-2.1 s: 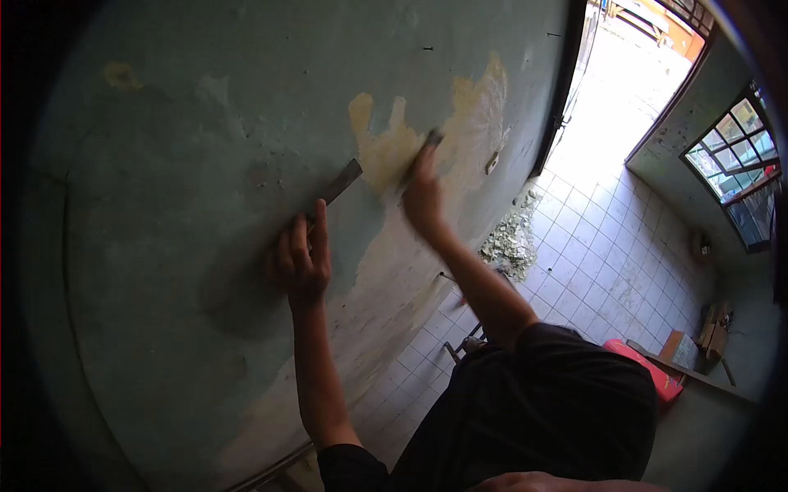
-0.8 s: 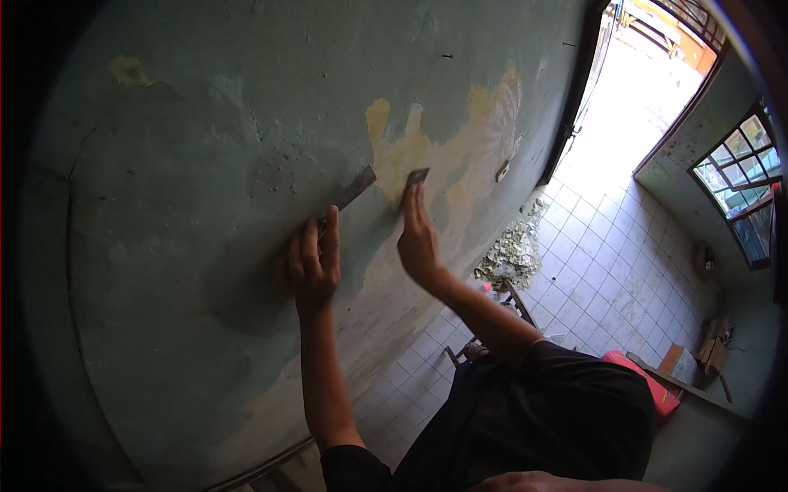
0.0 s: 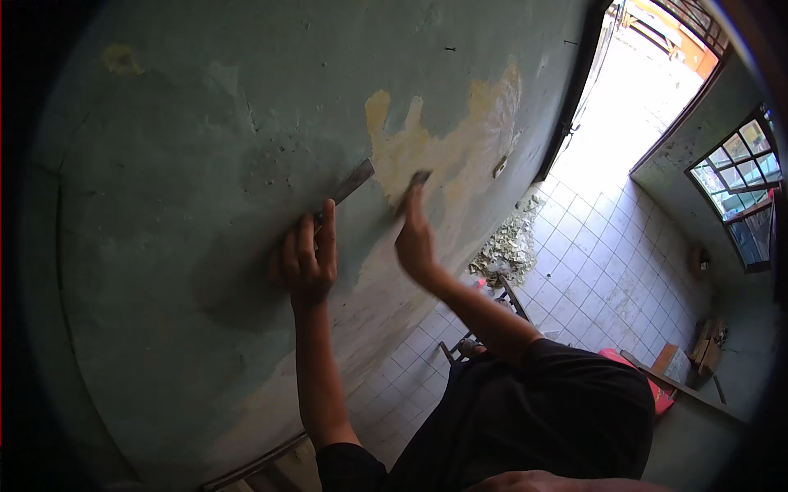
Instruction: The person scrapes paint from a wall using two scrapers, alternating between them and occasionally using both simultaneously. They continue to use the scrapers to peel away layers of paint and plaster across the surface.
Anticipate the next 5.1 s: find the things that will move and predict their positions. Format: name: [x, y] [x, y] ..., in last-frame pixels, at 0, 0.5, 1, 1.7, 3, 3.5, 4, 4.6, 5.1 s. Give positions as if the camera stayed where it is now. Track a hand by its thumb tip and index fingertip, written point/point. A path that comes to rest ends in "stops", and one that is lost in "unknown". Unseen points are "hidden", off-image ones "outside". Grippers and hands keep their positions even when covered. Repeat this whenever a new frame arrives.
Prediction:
putty knife with a pale handle: [342, 192] [342, 192] [342, 193] [340, 194] [343, 198] [350, 216] stops
flat dark rectangular scraper: [417, 186] [400, 196] [414, 171] [398, 192] [409, 132] [388, 114] [381, 167] [381, 82] [383, 114]
left hand: [318, 230]/[329, 206] [319, 230]/[329, 206] [318, 229]/[327, 204] [319, 227]/[327, 203] [316, 227]/[332, 210] [315, 236]/[330, 225] [321, 236]/[337, 227] [321, 234]/[333, 224] [318, 231]/[331, 222]
right hand: [412, 220]/[419, 185] [409, 233]/[405, 195] [415, 212]/[415, 173] [408, 221]/[403, 184] [411, 175]/[408, 135] [397, 177]/[389, 131] [391, 197]/[379, 168] [387, 133]/[383, 92] [386, 160]/[385, 121]

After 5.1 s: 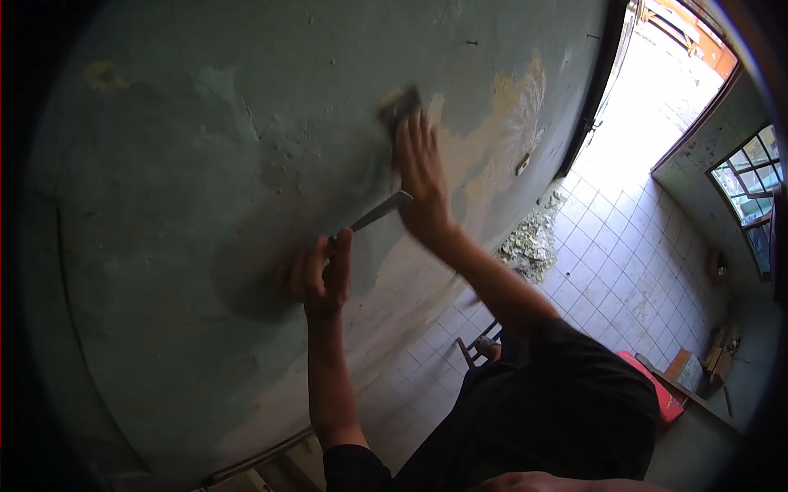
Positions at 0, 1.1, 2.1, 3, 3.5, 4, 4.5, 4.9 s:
putty knife with a pale handle: [364, 221] [355, 209] [348, 208] [345, 209] [345, 209] [346, 208] [348, 206] [351, 203]
flat dark rectangular scraper: [401, 113] [509, 110] [494, 100] [533, 73] [537, 52] [510, 84] [526, 70] [512, 59]
left hand: [333, 237]/[346, 229] [335, 241]/[338, 221] [334, 233]/[338, 216] stops
right hand: [405, 162]/[403, 122] [487, 146]/[509, 115] [491, 141]/[500, 99] [523, 96]/[539, 68] [528, 85]/[542, 53] [507, 119]/[520, 79] [515, 104]/[534, 67] [502, 103]/[516, 62]

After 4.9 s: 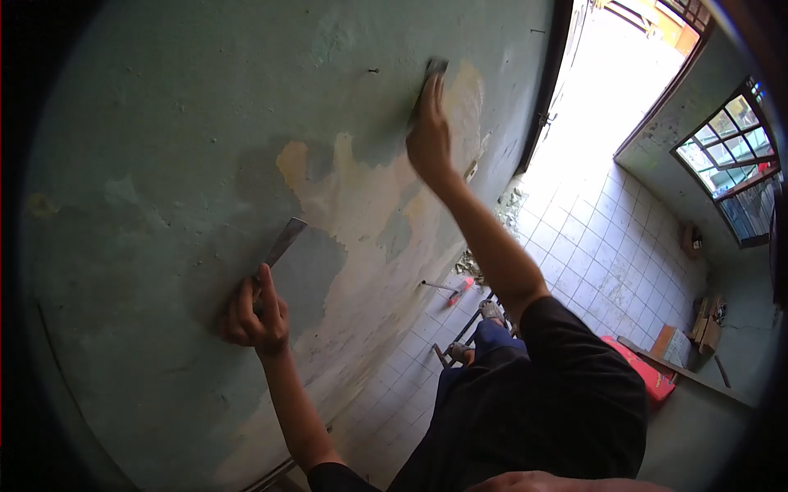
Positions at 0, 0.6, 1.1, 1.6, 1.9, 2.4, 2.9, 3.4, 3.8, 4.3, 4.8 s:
putty knife with a pale handle: [273, 256] [321, 197] [316, 185] stops
flat dark rectangular scraper: [433, 74] [427, 88] [471, 72] [457, 106] [475, 74] [449, 99] [472, 85] [423, 111] [419, 113] [416, 117] [450, 96]
left hand: [264, 289]/[262, 268] [295, 229]/[308, 205] [291, 223]/[306, 194] stops
right hand: [426, 123]/[437, 77] [420, 133]/[430, 89] [462, 91]/[477, 64] [445, 134]/[462, 103] [462, 95]/[476, 71] [449, 134]/[458, 93] [463, 110]/[480, 80] [433, 155]/[430, 112] [426, 154]/[420, 115] [429, 152]/[420, 114] [442, 137]/[450, 97]

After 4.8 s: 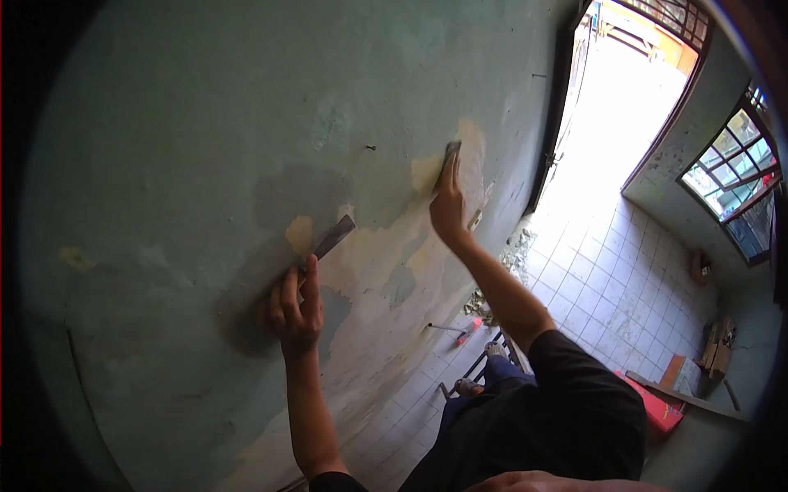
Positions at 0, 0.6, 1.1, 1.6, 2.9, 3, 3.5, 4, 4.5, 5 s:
putty knife with a pale handle: [321, 251] [324, 257] [443, 331] [442, 366] [385, 340] [387, 344] [382, 327] [379, 316] [376, 322] [380, 317]
flat dark rectangular scraper: [451, 155] [456, 237] [437, 326] [423, 348] [272, 399] [252, 401] [261, 369] [291, 342] [297, 342] [297, 339]
left hand: [301, 281]/[310, 260] [305, 280]/[304, 264] [450, 355]/[439, 341] [433, 360]/[443, 347] [272, 407]/[279, 401] [256, 409]/[254, 407] [272, 366]/[245, 380] [293, 343]/[273, 348] stops
right hand: [443, 195]/[450, 156] [473, 253]/[456, 221] [461, 324]/[445, 331] [443, 350]/[444, 360] [372, 329]/[377, 341] [372, 335]/[379, 346] [369, 314]/[375, 331] [369, 307]/[377, 323] [367, 311]/[378, 328] [369, 305]/[376, 319]

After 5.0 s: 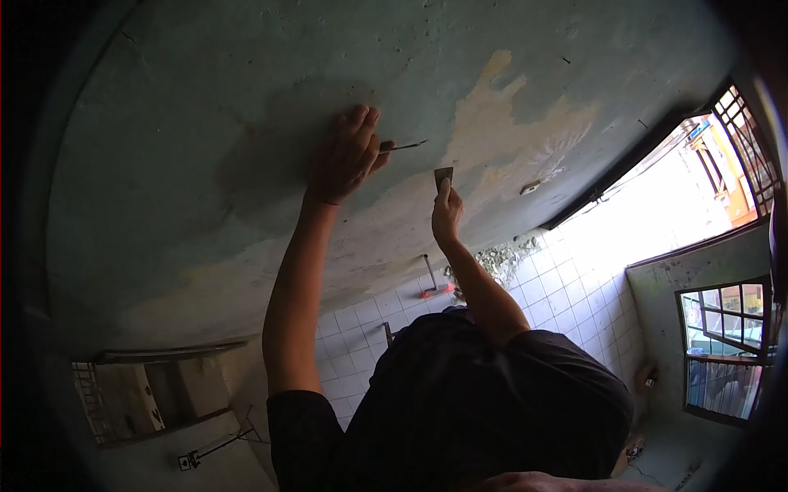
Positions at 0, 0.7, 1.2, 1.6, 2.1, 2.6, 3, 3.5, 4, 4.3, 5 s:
putty knife with a pale handle: [445, 194] [447, 189] [450, 190] [450, 184] [448, 187] [447, 192] [442, 190] [439, 184] [449, 180] [454, 181] [456, 168]
right hand: [446, 176]/[436, 196] [448, 173]/[438, 193] [452, 175]/[444, 196] [451, 171]/[442, 190] [449, 174]/[439, 189] [446, 181]/[439, 196] [445, 182]/[438, 201] [441, 177]/[431, 192] [450, 167]/[438, 187] [458, 169]/[447, 188] [458, 154]/[444, 172]

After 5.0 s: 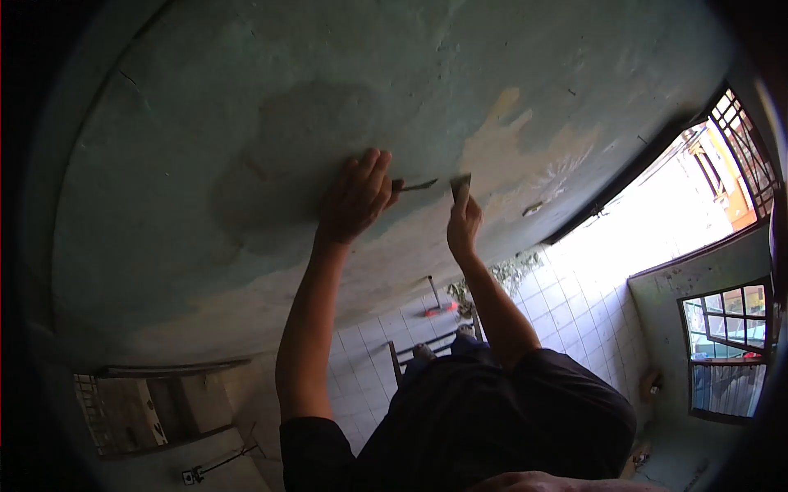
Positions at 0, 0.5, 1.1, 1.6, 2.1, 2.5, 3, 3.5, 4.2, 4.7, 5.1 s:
putty knife with a pale handle: [462, 200] [459, 209] [463, 239] [453, 268] [477, 244] [469, 288] [480, 257] [521, 215] [506, 178] stops
flat dark rectangular scraper: [412, 187] [413, 187] [410, 185] [388, 229] [356, 197] [372, 201] [448, 171] [456, 144] [451, 128] stops
left hand: [400, 185]/[385, 178] [398, 182]/[382, 174] [397, 188]/[383, 177] [425, 235]/[392, 234] [370, 207]/[350, 215] [383, 212]/[360, 221] [454, 182]/[426, 186] [454, 153]/[434, 149] [444, 145]/[446, 122] stops
right hand: [465, 187]/[450, 203] [462, 195]/[452, 211] [460, 229]/[461, 239] [454, 276]/[454, 250] [483, 263]/[478, 240] [474, 295]/[469, 291] [477, 272]/[477, 259] [516, 229]/[519, 216] [498, 200]/[509, 182] stops

